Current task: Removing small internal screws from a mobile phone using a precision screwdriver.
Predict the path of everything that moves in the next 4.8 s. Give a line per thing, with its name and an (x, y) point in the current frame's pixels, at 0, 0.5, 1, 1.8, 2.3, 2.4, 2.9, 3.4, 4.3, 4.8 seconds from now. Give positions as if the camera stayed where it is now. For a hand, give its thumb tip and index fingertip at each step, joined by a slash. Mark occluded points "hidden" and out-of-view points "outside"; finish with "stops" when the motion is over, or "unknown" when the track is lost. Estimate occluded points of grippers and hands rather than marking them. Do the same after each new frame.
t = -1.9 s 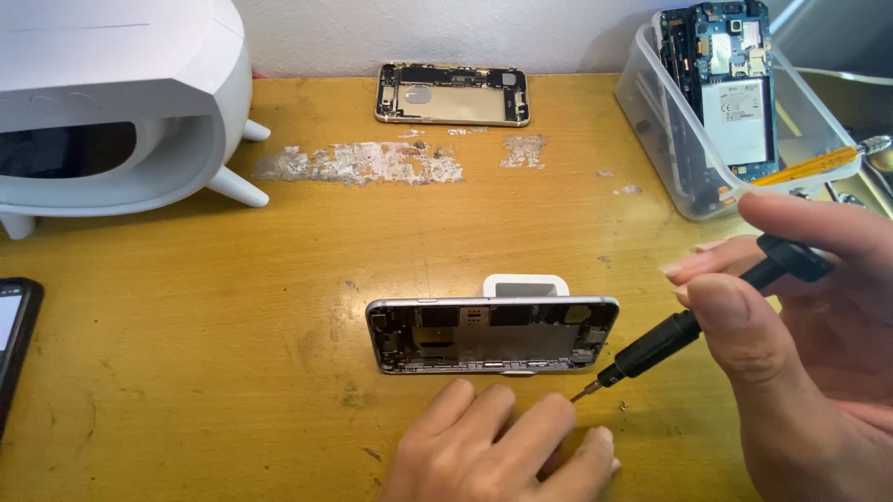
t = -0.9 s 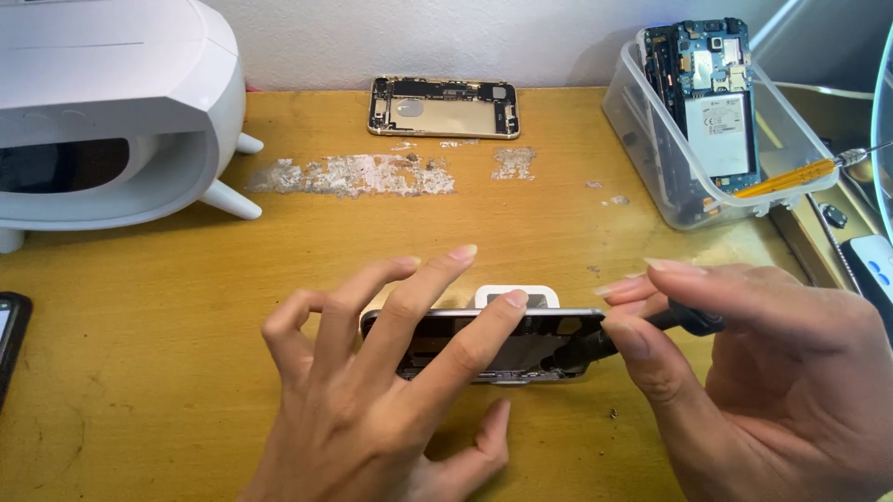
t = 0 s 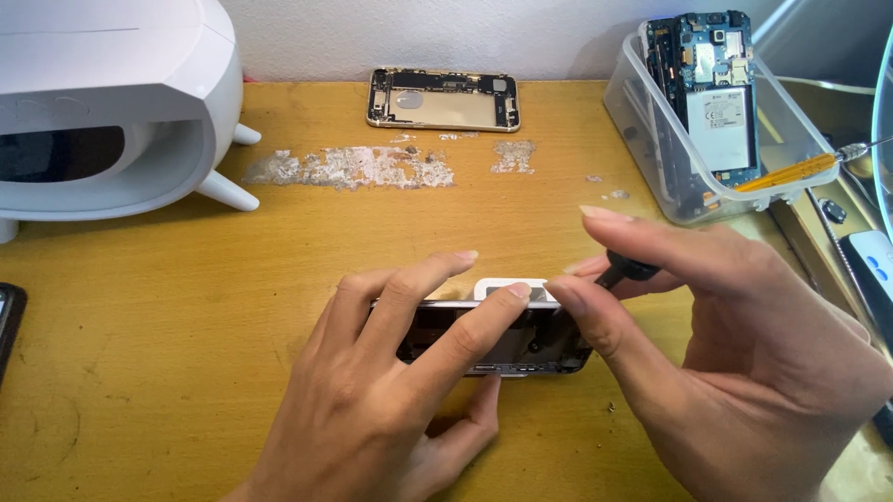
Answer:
black precision screwdriver: (593, 290) (557, 296) (554, 304) (611, 291) (608, 295) (609, 294) (645, 277) (639, 282) (632, 285) (605, 317)
left hand: (477, 369)/(520, 291) (478, 372)/(526, 278) (476, 370)/(521, 288) (494, 382)/(469, 305) (499, 372)/(475, 378) (493, 364)/(483, 368) (569, 417)/(528, 470) (565, 421)/(571, 439) (589, 458)/(588, 429) (509, 363)/(471, 424)
right hand: (555, 265)/(618, 206) (562, 287)/(570, 211) (504, 323)/(552, 243) (603, 275)/(623, 196) (604, 280)/(625, 202) (609, 282)/(629, 204) (661, 283)/(683, 202) (656, 286)/(674, 202) (672, 293)/(690, 206) (622, 304)/(642, 224)

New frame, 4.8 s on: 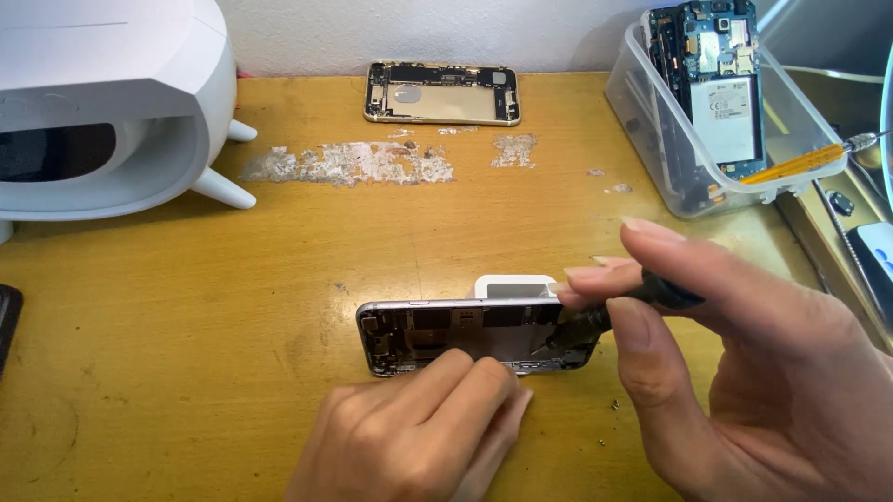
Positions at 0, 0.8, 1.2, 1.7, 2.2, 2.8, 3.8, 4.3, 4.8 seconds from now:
black precision screwdriver: (607, 317) (603, 324) (576, 332) (576, 328) (577, 326) (597, 319) (590, 318) (574, 301) (572, 303)
silver phone housing: (481, 336) (481, 336) (481, 336) (480, 337) (489, 336) (503, 336) stops
left hand: (509, 364)/(470, 427) (502, 401)/(475, 438) (450, 335)/(444, 277) (430, 331)/(430, 290) (450, 324)/(442, 302) (463, 332)/(462, 303) (465, 327)/(464, 297) stops
right hand: (625, 303)/(645, 221) (623, 306)/(640, 233) (589, 318)/(610, 244) (592, 327)/(592, 248) (594, 316)/(606, 241) (612, 296)/(622, 224) (604, 293)/(619, 224) (581, 283)/(607, 216) (561, 304)/(598, 226)

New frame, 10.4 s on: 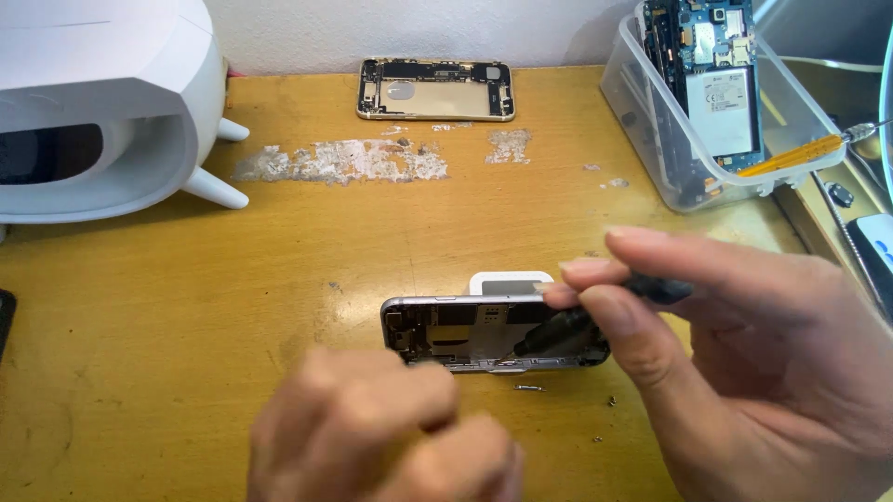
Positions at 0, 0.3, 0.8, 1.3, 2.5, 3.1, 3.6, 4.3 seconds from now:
black precision screwdriver: (579, 319) (569, 321) (555, 316) (531, 300) (577, 298) (545, 310) (578, 306) (633, 274)
left hand: (464, 399)/(481, 418) (427, 345)/(395, 286) (426, 334)/(413, 312) (427, 336)/(406, 306) (464, 386)/(449, 339) (432, 390)/(455, 358) (486, 388)/(470, 360) (567, 425)/(552, 455)
right hand: (589, 302)/(626, 248) (584, 290)/(622, 244) (574, 288)/(615, 237) (519, 280)/(559, 225) (557, 274)/(609, 211) (532, 281)/(586, 220) (551, 273)/(613, 211) (610, 265)/(679, 201)

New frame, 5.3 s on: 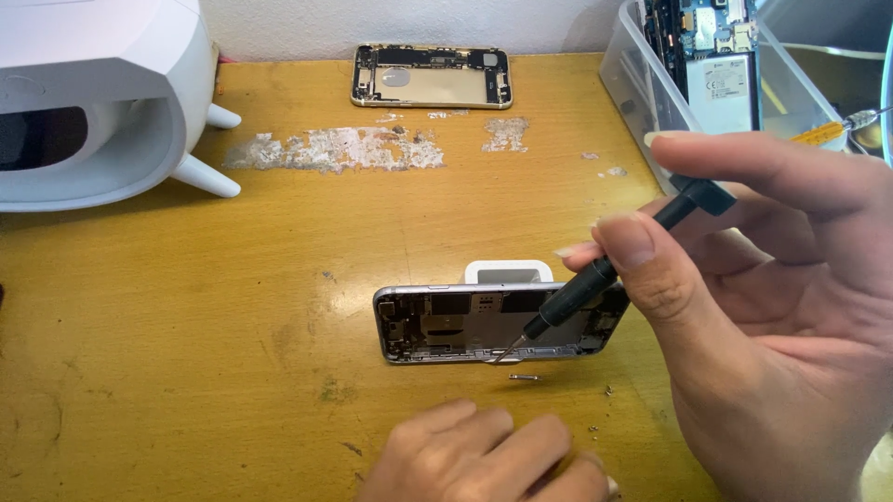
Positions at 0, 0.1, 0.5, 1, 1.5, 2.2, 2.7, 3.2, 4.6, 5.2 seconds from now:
black precision screwdriver: (600, 273) (597, 275) (593, 277) (572, 293) (559, 306) (573, 303) (560, 301) (540, 299) (523, 280) (493, 273)
small silver metal bracket: (523, 376) (523, 376) (523, 376) (523, 376) (523, 376) (518, 386) (350, 373) (298, 348) stops
small thin metal bracket: hidden hidden hidden hidden (503, 365) hidden hidden (280, 345) stops
left hand: (604, 430)/(549, 492) (608, 438)/(564, 483) (602, 439)/(569, 460) (546, 412)/(479, 474) (486, 360)/(448, 415) (497, 384)/(473, 408) (364, 391)/(344, 388) (369, 324)/(366, 284) (391, 304)/(381, 312) (390, 305)/(375, 315)
right hand: (591, 243)/(655, 179) (588, 250)/(651, 186) (590, 251)/(653, 187) (560, 259)/(620, 197) (561, 264)/(620, 205) (585, 261)/(645, 203) (569, 265)/(631, 202) (534, 275)/(595, 216) (499, 268)/(561, 210) (495, 266)/(553, 204)

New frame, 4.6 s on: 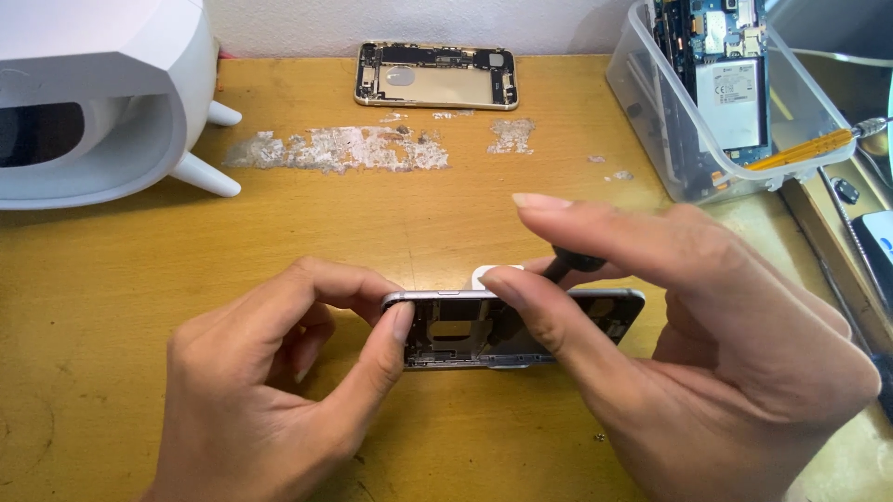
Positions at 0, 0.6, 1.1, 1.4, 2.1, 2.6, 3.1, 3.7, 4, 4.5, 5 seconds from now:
black precision screwdriver: (537, 289) (506, 282) (506, 291) (500, 293) (500, 289) (561, 280) (572, 281) (607, 265) (592, 276) (544, 294) (511, 302)
left hand: (399, 310)/(388, 319) (398, 311)/(383, 322) (396, 311)/(382, 319) (395, 310)/(381, 317) (390, 312)/(380, 320) (434, 360)/(389, 303) (454, 368)/(438, 382) (561, 429)/(566, 450) (569, 430)/(574, 441) (456, 396)/(421, 414) (370, 311)/(371, 300)
right hand: (512, 275)/(578, 217) (508, 274)/(571, 211) (520, 282)/(583, 223) (511, 285)/(572, 227) (517, 290)/(576, 230) (518, 283)/(572, 219) (530, 290)/(585, 226) (568, 276)/(622, 213) (567, 280)/(620, 218) (509, 286)/(556, 224) (466, 285)/(502, 223)

